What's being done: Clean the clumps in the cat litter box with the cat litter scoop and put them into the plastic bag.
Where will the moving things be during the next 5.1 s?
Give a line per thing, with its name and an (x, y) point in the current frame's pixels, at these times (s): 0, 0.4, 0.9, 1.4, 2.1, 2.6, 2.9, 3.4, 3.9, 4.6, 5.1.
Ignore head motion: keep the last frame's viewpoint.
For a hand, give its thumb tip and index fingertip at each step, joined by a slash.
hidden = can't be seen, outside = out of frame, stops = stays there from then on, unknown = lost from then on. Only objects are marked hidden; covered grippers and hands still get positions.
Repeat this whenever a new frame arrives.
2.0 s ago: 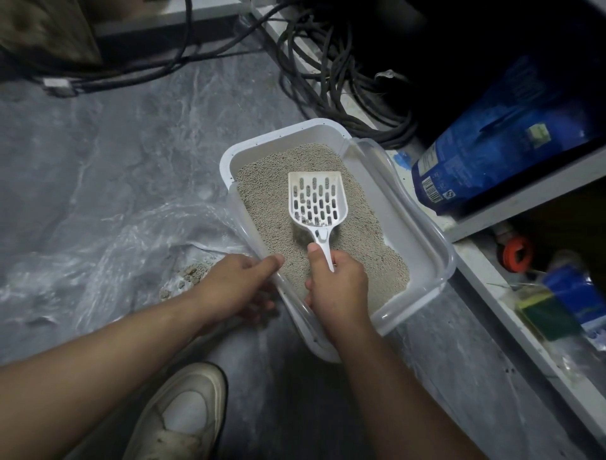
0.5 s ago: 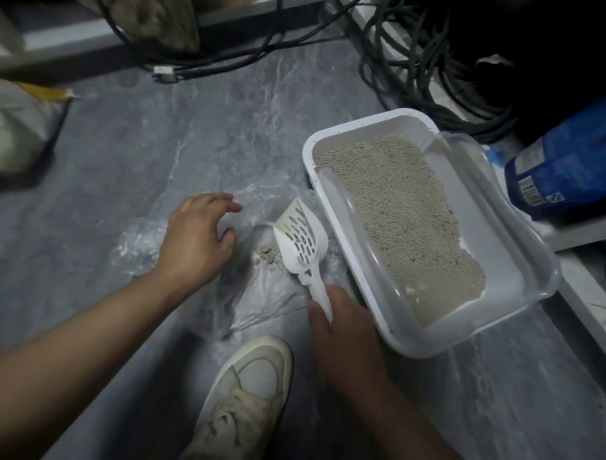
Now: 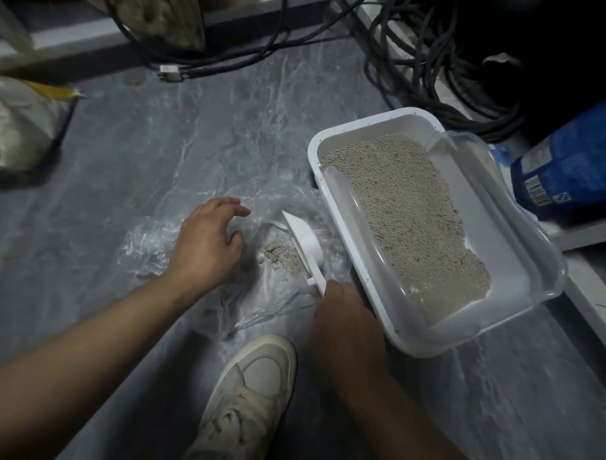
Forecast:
white slotted litter scoop: (309, 256) (338, 233) (492, 219) (459, 223) (365, 177) (430, 142) (409, 153) (484, 215) (414, 294) (400, 263) (400, 218)
white cat litter box: (432, 232) (432, 232) (426, 224) (419, 222) (411, 224) (420, 220) (412, 220) (416, 220) (421, 222) stops
left hand: (236, 235)/(246, 214) (253, 214)/(261, 197) (376, 191)/(336, 242) (360, 212)/(344, 238) (351, 212)/(340, 242) (351, 213)/(338, 243) (349, 213)/(337, 243) (349, 213)/(338, 242) (349, 215)/(338, 242) stops
right hand: (323, 313)/(323, 306) (344, 281)/(343, 287) (509, 248)/(511, 261) (492, 243)/(481, 237) (395, 188)/(389, 173) (464, 161)/(459, 153) (439, 169)/(427, 160) (514, 230)/(514, 243) (432, 295)/(415, 299) (407, 270)/(400, 271) (401, 224)/(391, 226)

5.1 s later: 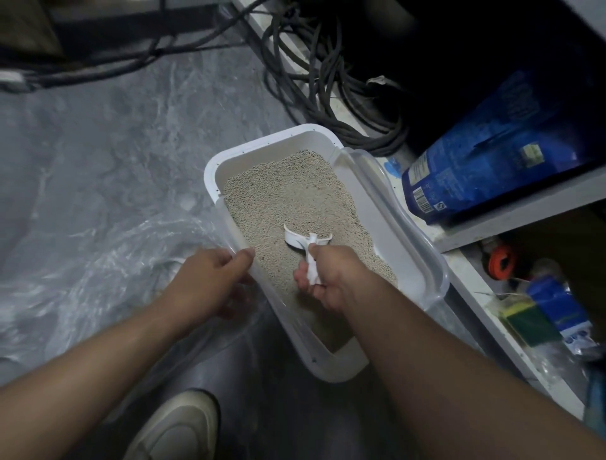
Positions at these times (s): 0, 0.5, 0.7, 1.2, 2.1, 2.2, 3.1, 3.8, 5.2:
white slotted litter scoop: (308, 241) (307, 197) (307, 197) (303, 191) (306, 187) (307, 189) (315, 228) (337, 252) (346, 253)
white cat litter box: (322, 247) (320, 250) (324, 249) (320, 239) (323, 238) (323, 238) (326, 259) (333, 275) (336, 275)
left hand: (253, 247)/(250, 280) (249, 252)/(253, 278) (248, 253)/(252, 276) (251, 250)/(254, 277) (245, 260)/(246, 256) (245, 259)/(244, 257) (240, 262)/(252, 250) (263, 288)/(235, 251) (252, 328)/(237, 283)
right hand: (309, 248)/(301, 250) (310, 206)/(299, 212) (307, 204)/(298, 213) (305, 194)/(308, 216) (305, 192)/(310, 207) (307, 199)/(311, 215) (315, 248)/(317, 267) (335, 276)/(335, 297) (342, 279)/(339, 292)

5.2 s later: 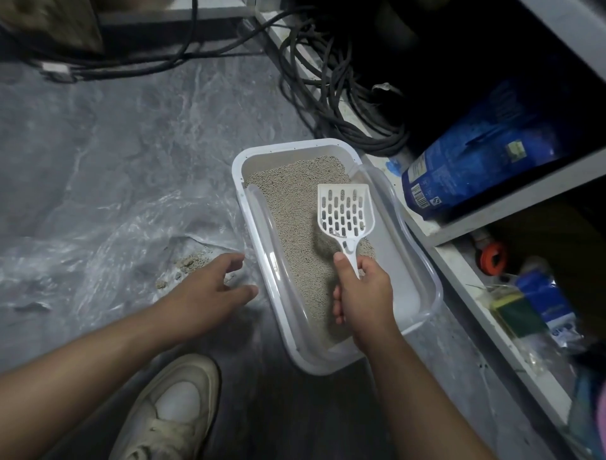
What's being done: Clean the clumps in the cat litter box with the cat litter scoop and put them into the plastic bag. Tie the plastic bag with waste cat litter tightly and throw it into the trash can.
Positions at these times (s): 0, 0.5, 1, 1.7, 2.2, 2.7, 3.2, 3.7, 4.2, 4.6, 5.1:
white slotted litter scoop: (347, 231) (343, 212) (226, 262) (202, 279) (320, 206) (314, 248) (316, 236) stops
clear plastic bag: (151, 261) (151, 261) (151, 261) (151, 261) (151, 261) (151, 261) (168, 278) (128, 268) (85, 223) hidden hidden
left hand: (259, 289)/(247, 254) (171, 259)/(183, 238) (134, 285)/(134, 238) (127, 280)/(135, 235) (140, 276)/(142, 233) (137, 277)/(143, 243) (121, 260)/(130, 242) outside outside unknown
right hand: (342, 253)/(339, 266) (334, 248)/(333, 253) (229, 322)/(228, 317) (222, 314)/(218, 299) (316, 247)/(315, 241) (324, 263)/(319, 264) (263, 239)/(275, 224) (195, 244)/(203, 221) (155, 75)/(145, 98) unknown

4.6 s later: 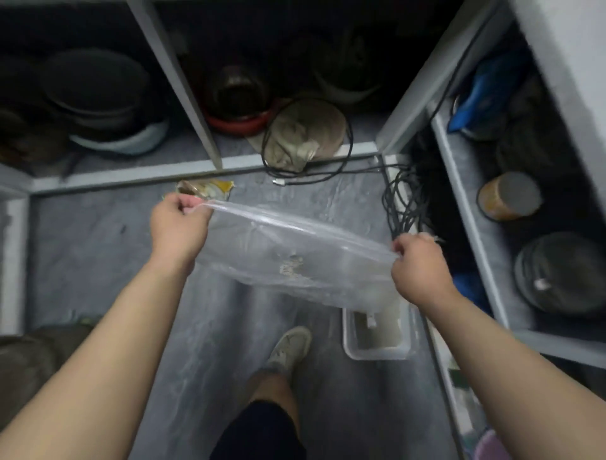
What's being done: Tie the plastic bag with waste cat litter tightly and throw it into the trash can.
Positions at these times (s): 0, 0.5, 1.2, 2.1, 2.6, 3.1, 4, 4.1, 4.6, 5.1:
clear plastic bag: (294, 256) (378, 273) hidden hidden hidden hidden hidden hidden hidden hidden
left hand: (208, 204)/(205, 203) (123, 175)/(121, 202) unknown
right hand: (405, 264)/(393, 252) (586, 263)/(572, 254) outside unknown

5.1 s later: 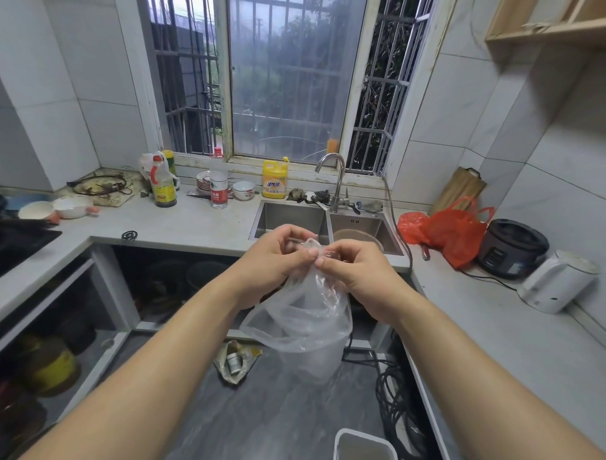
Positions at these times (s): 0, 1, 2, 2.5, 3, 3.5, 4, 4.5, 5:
clear plastic bag: (305, 318) (311, 334) (314, 321) (308, 275) (310, 261) (293, 262) (266, 245) (208, 267) (213, 254)
left hand: (319, 251)/(317, 242) (309, 285)/(313, 279) (277, 280)/(271, 281) (274, 211)/(283, 204) (272, 149)/(285, 144) (295, 157)/(300, 147) (244, 148)/(243, 138) (237, 165)/(241, 156) (236, 272)/(231, 231)
right hand: (314, 261)/(314, 261) (324, 261)/(326, 263) (361, 258)/(361, 265) (383, 216)/(381, 231) (391, 163)/(387, 183) (375, 161)/(342, 176) (355, 176)/(325, 176) (177, 225)/(205, 186) (199, 199)/(189, 215)

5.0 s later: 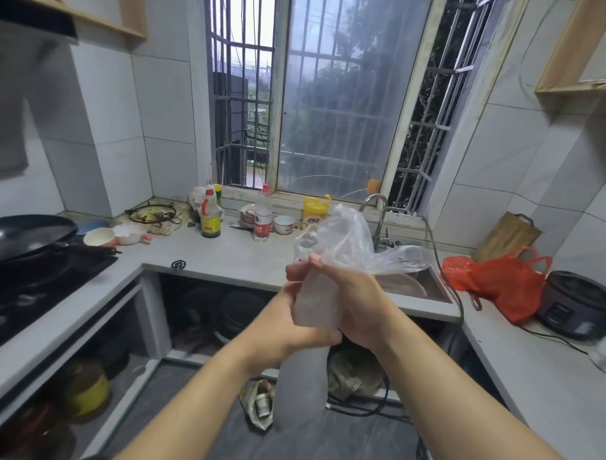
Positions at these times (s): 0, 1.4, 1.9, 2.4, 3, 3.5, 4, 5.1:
clear plastic bag: (317, 313) (287, 284) (230, 373) outside outside outside outside outside
left hand: (343, 335)/(327, 287) (286, 301)/(283, 323) (231, 328)/(225, 351) (111, 406)/(114, 442) outside outside outside outside
right hand: (310, 258)/(293, 270) (289, 196)/(309, 219) (246, 212)/(267, 235) (109, 359)/(74, 322) outside outside outside outside

